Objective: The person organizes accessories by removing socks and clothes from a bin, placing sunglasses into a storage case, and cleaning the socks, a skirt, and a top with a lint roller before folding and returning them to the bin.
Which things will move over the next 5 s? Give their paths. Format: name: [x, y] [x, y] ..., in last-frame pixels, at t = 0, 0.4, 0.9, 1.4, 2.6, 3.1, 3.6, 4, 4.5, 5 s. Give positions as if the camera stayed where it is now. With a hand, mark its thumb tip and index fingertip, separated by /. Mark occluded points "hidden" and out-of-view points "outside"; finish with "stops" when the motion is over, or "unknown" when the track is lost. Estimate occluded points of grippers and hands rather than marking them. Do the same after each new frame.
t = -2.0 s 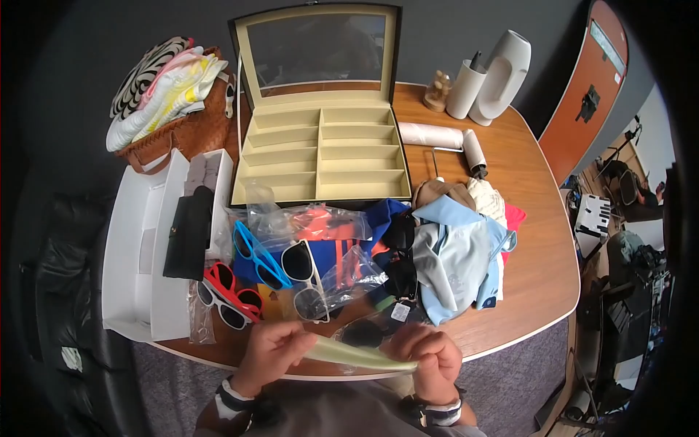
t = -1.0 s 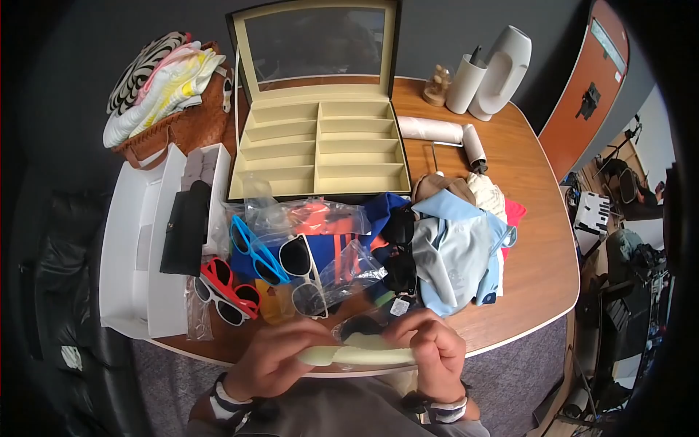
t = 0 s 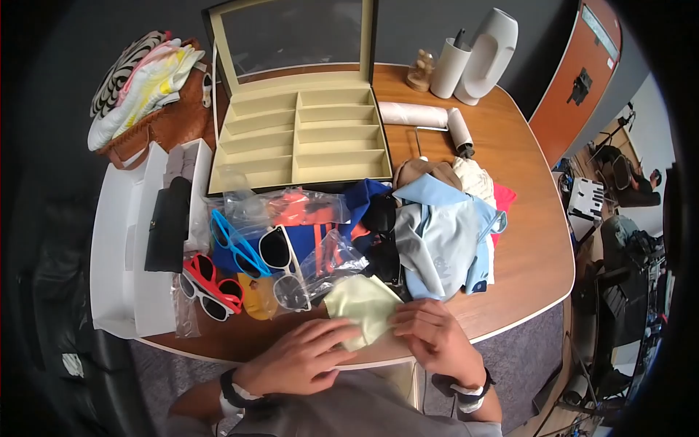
pale yellow cleaning cloth: [362, 309] [364, 314] [359, 318] [361, 330] [353, 291] [360, 297] [370, 311] [372, 316] [339, 369] [358, 310]
dark sunglasses in a clear sleeve with a label: hidden hidden hidden hidden [379, 256] [378, 257] [384, 266] [383, 272] [350, 314] [382, 257]
black leather glasses pouch: [168, 226] [168, 226] [168, 226] [168, 226] [168, 226] [168, 226] [170, 222] [173, 224] [272, 258] [299, 281]
left hand: [337, 369]/[350, 357] [343, 364]/[354, 359] [349, 367]/[357, 333] [347, 354]/[360, 311] [340, 322]/[329, 278] [363, 351]/[341, 289] [153, 237]/[142, 215] [177, 238]/[147, 204] [297, 303]/[208, 235] [317, 324]/[250, 246]
right hand: [412, 336]/[403, 333] [416, 338]/[409, 330] [390, 347]/[387, 322] [380, 354]/[374, 316] [362, 324]/[353, 292] [361, 307]/[355, 280] [378, 314]/[367, 292] [376, 320]/[368, 300] [343, 389]/[320, 345] [355, 324]/[364, 271]

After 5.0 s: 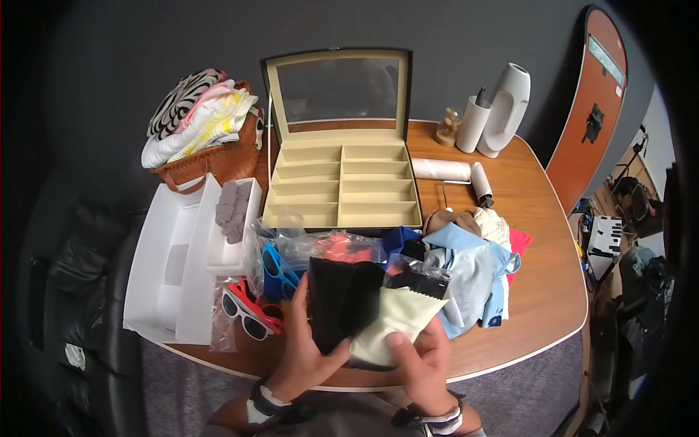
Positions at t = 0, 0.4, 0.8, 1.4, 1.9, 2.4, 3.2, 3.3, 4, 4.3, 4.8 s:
pale yellow cleaning cloth: [393, 324] [381, 324] [379, 321] [370, 320] [370, 312] [365, 306] [345, 308] [340, 305] [324, 306] [317, 302] hidden
dark sunglasses in a clear sleeve with a label: [414, 284] [392, 288] [387, 292] [364, 300] [363, 292] hidden hidden hidden hidden hidden hidden
black leather glasses pouch: [342, 306] [343, 305] [353, 312] [349, 318] [350, 318] [344, 314] [324, 322] [318, 317] [312, 319] [309, 320] [317, 317]
left hand: [356, 340]/[306, 273] [361, 341]/[306, 276] [370, 357]/[320, 281] [336, 335]/[334, 292] [334, 329]/[340, 295] [322, 326]/[335, 298] [321, 340]/[341, 314] [319, 335]/[338, 311] [286, 319]/[316, 284] [279, 310]/[311, 281] [283, 309]/[319, 277]
right hand: [391, 334]/[399, 295] [371, 336]/[377, 313] [361, 337]/[363, 320] [370, 344]/[372, 316] [387, 343]/[385, 312] [367, 349]/[372, 315] [338, 355]/[346, 309] [339, 352]/[354, 305] [347, 358]/[354, 318] [356, 355]/[360, 327] [353, 361]/[342, 339]

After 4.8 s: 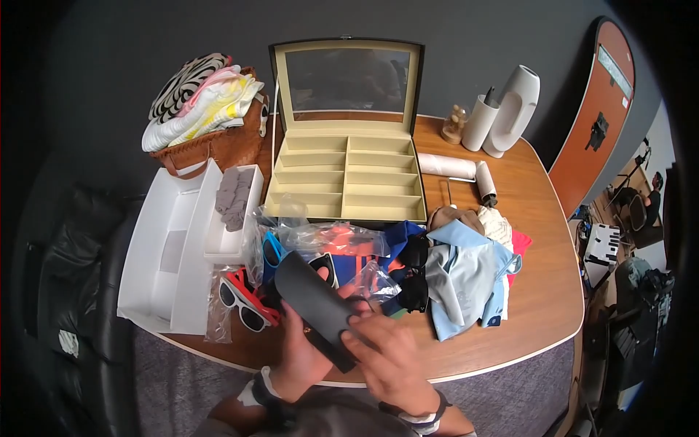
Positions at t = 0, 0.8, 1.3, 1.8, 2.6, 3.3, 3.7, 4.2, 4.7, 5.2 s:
black leather glasses pouch: [319, 310] [327, 331] [362, 330] [365, 334] [364, 329] [346, 172] [311, 127] [313, 135] [312, 140] [316, 141]
left hand: [284, 301]/[322, 269] [317, 341]/[354, 303] [369, 356]/[360, 303] [359, 356]/[352, 302] [361, 346]/[351, 303] [287, 176]/[290, 120] [281, 131]/[283, 113] [285, 135]/[288, 125] [285, 141]/[290, 131] [294, 150]/[293, 130]
right hand: [355, 357]/[346, 334] [371, 367]/[363, 350] [377, 357]/[378, 351] [364, 350]/[373, 348] [372, 338]/[380, 320] [383, 198]/[383, 177] [342, 136]/[342, 125] [339, 140]/[341, 132] [337, 145]/[337, 137] [336, 147]/[338, 139]

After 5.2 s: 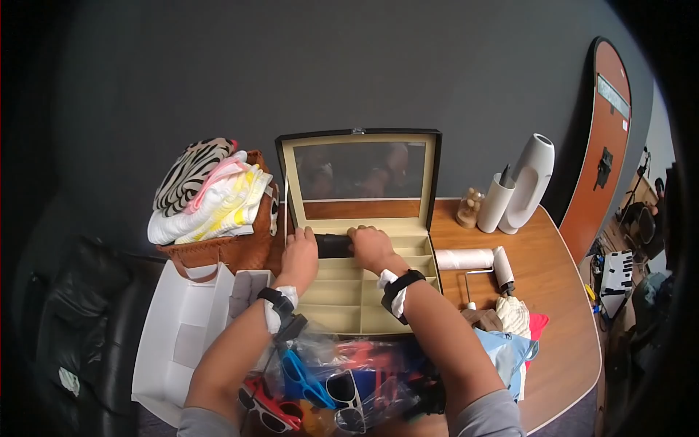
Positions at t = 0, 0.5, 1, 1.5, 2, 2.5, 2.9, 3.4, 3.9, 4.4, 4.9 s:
black sunglasses: [432, 378] [432, 378] [432, 378] [432, 378] [432, 378] [432, 378] [432, 378] [434, 380] [466, 414] outside outside
clear plastic sleeve: [330, 354] [330, 354] [330, 354] [296, 353] [283, 398] outside outside outside outside outside outside
left hand: [308, 254]/[305, 232] [319, 348]/[332, 322] outside [306, 386]/[285, 357] [290, 423]/[254, 403] outside outside outside/[363, 433] outside/[360, 432] outside outside
right hand: [352, 249]/[353, 240] [372, 300]/[368, 287] outside outside outside outside outside [427, 415]/[452, 388] [497, 416]/[503, 404] outside/[450, 429] outside/[414, 436]

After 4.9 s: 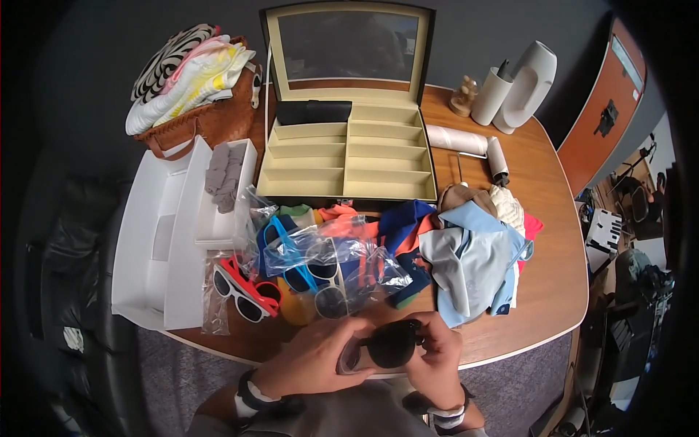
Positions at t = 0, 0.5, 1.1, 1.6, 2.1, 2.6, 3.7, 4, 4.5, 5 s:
black sunglasses: [374, 347] [372, 344] [352, 348] [347, 336] [351, 345] [353, 334] [310, 130] [311, 135] stops
clear plastic sleeve: [351, 353] [355, 350] [353, 343] [347, 337] [361, 341] [375, 332] [310, 127] [311, 134] stops
left hand: [371, 372]/[370, 324] [366, 374]/[364, 322] [375, 375]/[365, 330] [371, 364]/[353, 312] [379, 378]/[354, 292] [347, 337]/[349, 312] [284, 127]/[283, 121] [290, 133]/[289, 134] [288, 147]/[287, 149] [289, 147]/[290, 150]
right hand: [396, 339]/[404, 323] [392, 336]/[409, 312] [371, 347]/[368, 319] [353, 371]/[364, 357] [370, 369]/[376, 361] [436, 329]/[449, 313] [341, 123]/[336, 121] [336, 131]/[334, 132] [339, 128]/[338, 130] [340, 136]/[338, 131]

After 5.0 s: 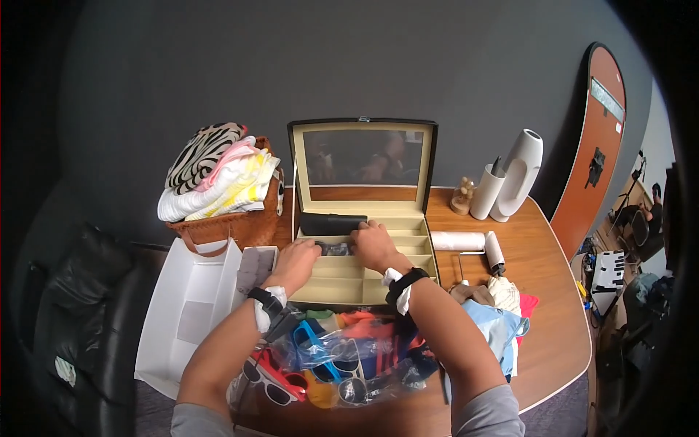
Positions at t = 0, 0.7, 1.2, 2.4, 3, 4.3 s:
clear plastic sleeve: [324, 345] [324, 345] [324, 345] [361, 339] [369, 397] [348, 430]
left hand: [313, 258]/[314, 259] [293, 255]/[294, 246] [290, 266]/[286, 263] [351, 343]/[346, 331] [341, 417]/[334, 398] outside/[356, 407]
right hand: [357, 247]/[356, 242] [347, 256]/[347, 255] [443, 249]/[448, 247] [411, 362]/[406, 348] [383, 414]/[386, 417] [348, 435]/outside

